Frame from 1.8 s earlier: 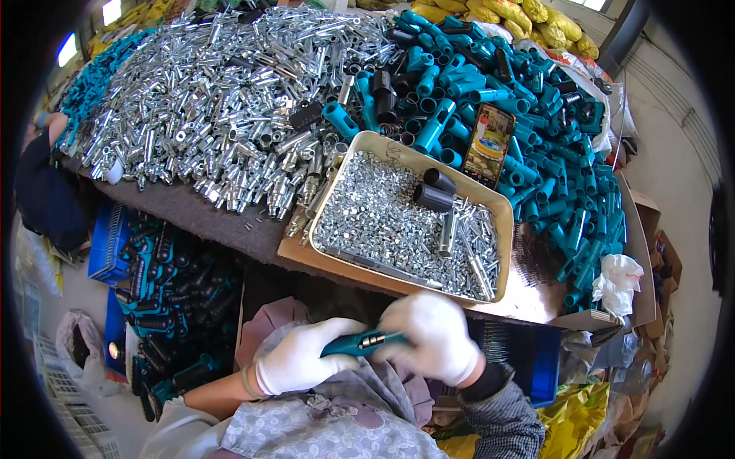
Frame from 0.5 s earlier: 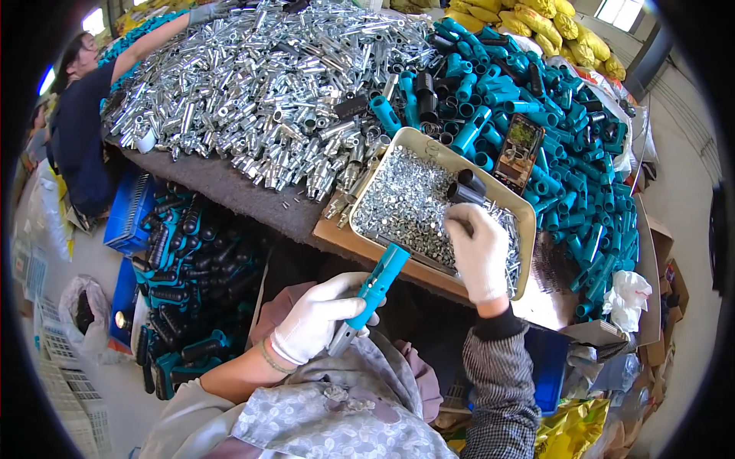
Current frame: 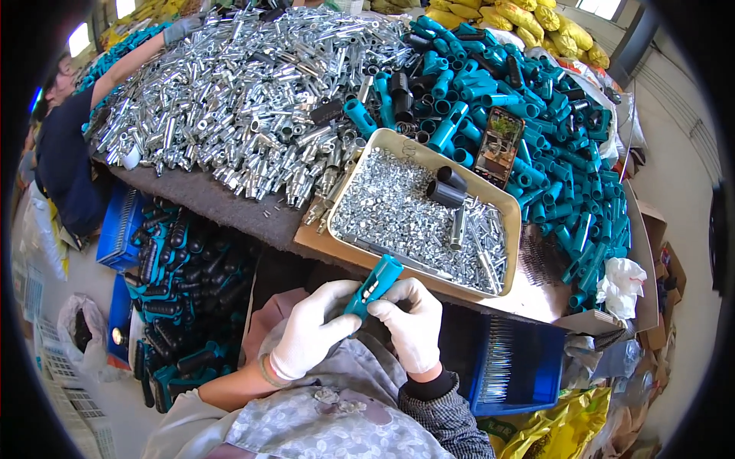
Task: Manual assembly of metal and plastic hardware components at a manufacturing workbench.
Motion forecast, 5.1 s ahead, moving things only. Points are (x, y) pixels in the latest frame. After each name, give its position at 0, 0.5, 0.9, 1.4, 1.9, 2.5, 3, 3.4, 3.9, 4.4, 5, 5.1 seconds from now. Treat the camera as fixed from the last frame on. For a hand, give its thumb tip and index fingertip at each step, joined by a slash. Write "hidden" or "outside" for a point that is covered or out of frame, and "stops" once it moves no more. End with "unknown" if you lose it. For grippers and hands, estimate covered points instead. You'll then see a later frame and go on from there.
teal plastic tube with metal insert: (370, 291) (371, 300) (383, 300) (364, 303) (388, 326) (378, 342) (385, 355) (372, 343) (345, 325) (309, 296) (311, 249) (309, 254)
black plastic sleeve: (446, 194) (446, 194) (446, 194) (445, 190) (438, 290) (409, 317) (412, 353) (400, 336) (373, 317) (331, 284) (303, 248) (304, 251)
thin dark coil spring: hidden hidden hidden hidden hidden hidden hidden (533, 255) (464, 261) (367, 266) (334, 239) (336, 241)
left hand: (357, 321)/(359, 288) (355, 327)/(358, 292) (363, 332)/(369, 300) (342, 316)/(363, 296) (372, 344)/(378, 324) (382, 338)/(388, 329) (408, 382)/(417, 338) (403, 362)/(404, 318) (374, 346)/(375, 295) (342, 313)/(336, 269) (313, 270)/(316, 232) (311, 275)/(314, 243)
right hand: (371, 304)/(382, 303) (369, 315)/(378, 312) (362, 313)/(374, 292) (446, 194)/(450, 177) (453, 297)/(447, 262) (406, 324)/(427, 287) (511, 289)/(511, 283) (524, 273)/(526, 265) (406, 303)/(390, 293) (431, 65)/(431, 68) (430, 53)/(427, 38) (426, 63)/(424, 44)

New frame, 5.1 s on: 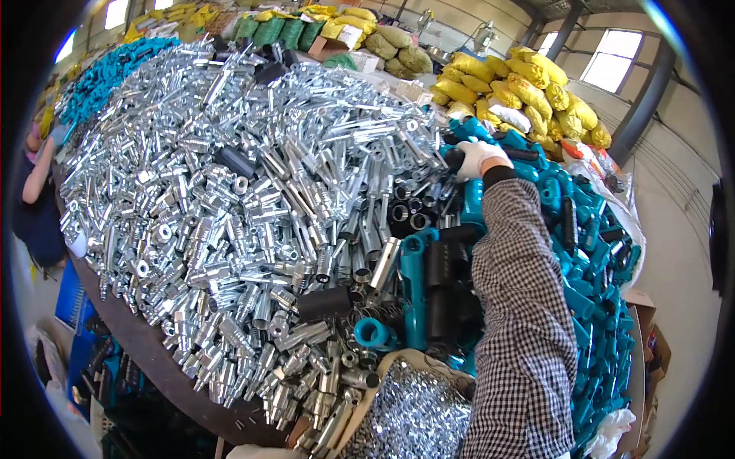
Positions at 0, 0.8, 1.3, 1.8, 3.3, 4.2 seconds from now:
teal angled handle with black grip: (462, 147) (576, 245) outside outside outside outside
left hand: outside/(301, 453) outside outside outside outside outside
right hand: (459, 181)/(458, 149) (552, 272)/(544, 257) outside outside outside outside

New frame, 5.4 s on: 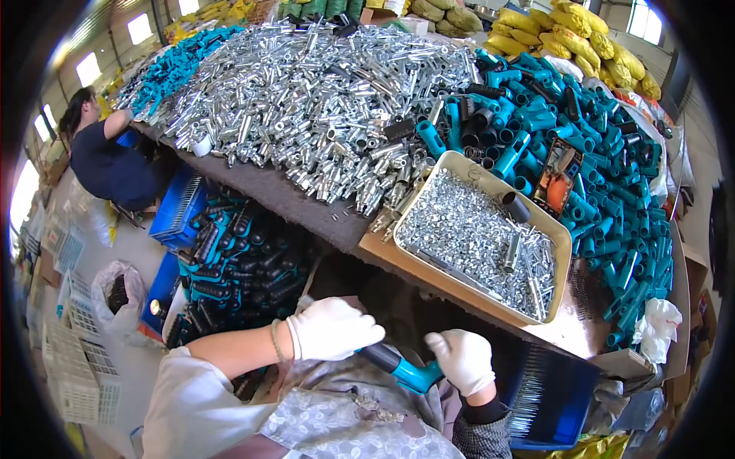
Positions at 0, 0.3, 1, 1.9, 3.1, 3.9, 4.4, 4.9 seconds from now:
teal plastic tube with metal insert: (361, 348) (396, 321) (411, 337) (406, 352) (407, 344) (421, 358) (421, 348) hidden
black plastic sleeve: (381, 357) (409, 359) hidden (456, 377) (468, 372) hidden hidden hidden
teal angled handle with black grip: (423, 376) (424, 396) (477, 366) (490, 380) (513, 375) (493, 373) (485, 365) (480, 350)
silver metal nozzle fitting: hidden hidden (375, 300) (375, 328) (380, 329) (383, 329) (390, 319) hidden
left hand: (362, 346)/(363, 338) (381, 193)/(379, 172) (379, 289)/(382, 292) (372, 321)/(373, 324) (381, 322)/(380, 324) (387, 341)/(392, 316) (398, 332)/(407, 309) (415, 369)/(433, 369)
right hand: (429, 338)/(438, 348) (397, 347)/(394, 332) (401, 348)/(409, 311) (390, 352)/(402, 334) (398, 346)/(412, 338) (402, 364)/(411, 341) (400, 355)/(410, 334) (380, 354)/(378, 346)

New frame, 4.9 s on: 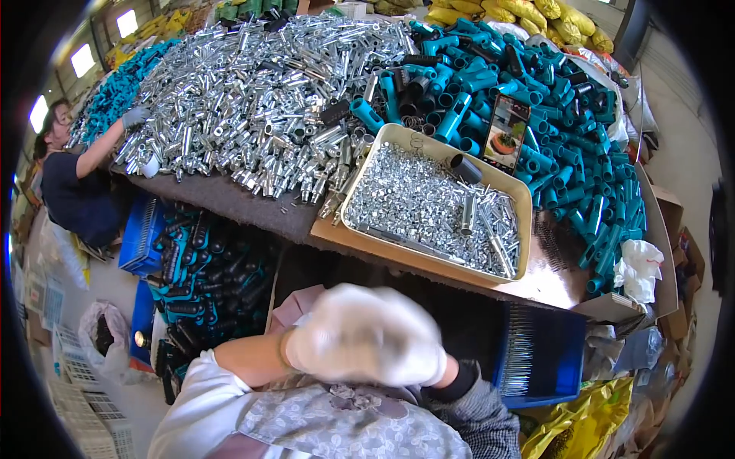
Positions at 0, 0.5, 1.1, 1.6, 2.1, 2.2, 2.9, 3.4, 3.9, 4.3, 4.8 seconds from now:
teal angled handle with black grip: (454, 321) (443, 305) (412, 337) (391, 346) (372, 353) (369, 354) (359, 319) (352, 324) (376, 321) (373, 324) (340, 298)
left hand: (381, 353)/(401, 350) (394, 326)/(395, 331) (388, 406)/(371, 411) (379, 419)/(374, 414) (403, 368)/(407, 369) (390, 281)/(409, 233) (355, 340)/(360, 307) (359, 332)/(359, 309) (380, 332)/(372, 316) (379, 328)/(369, 324) (341, 319)/(342, 287)
right hand: (351, 342)/(347, 334) (350, 326)/(354, 308) (355, 391)/(345, 375) (357, 322)/(369, 316) (356, 385)/(326, 356) (352, 327)/(345, 313) (388, 282)/(382, 281) (369, 281)/(369, 277) (367, 298)/(371, 287) (366, 305)/(372, 294) (413, 300)/(410, 294)

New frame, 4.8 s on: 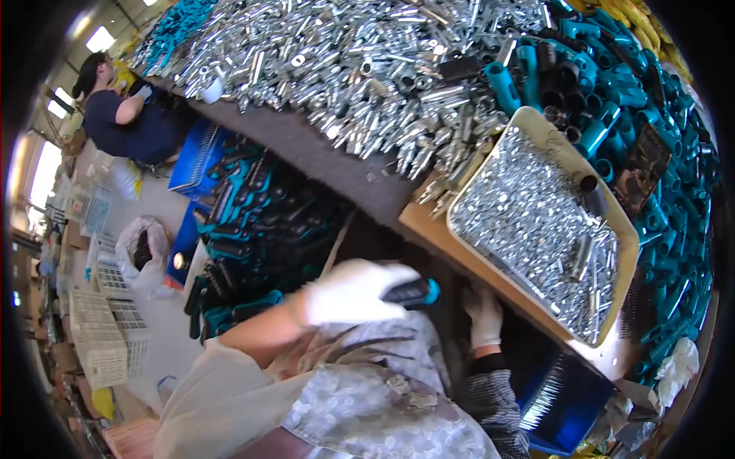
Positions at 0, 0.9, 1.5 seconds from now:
teal angled handle with black grip: (411, 293) (275, 311) hidden
left hand: (405, 317)/(416, 279) (278, 344)/(288, 318) (322, 298)/(322, 281)
right hand: (477, 298)/(476, 289) (451, 300)/(443, 299) (561, 316)/(568, 306)

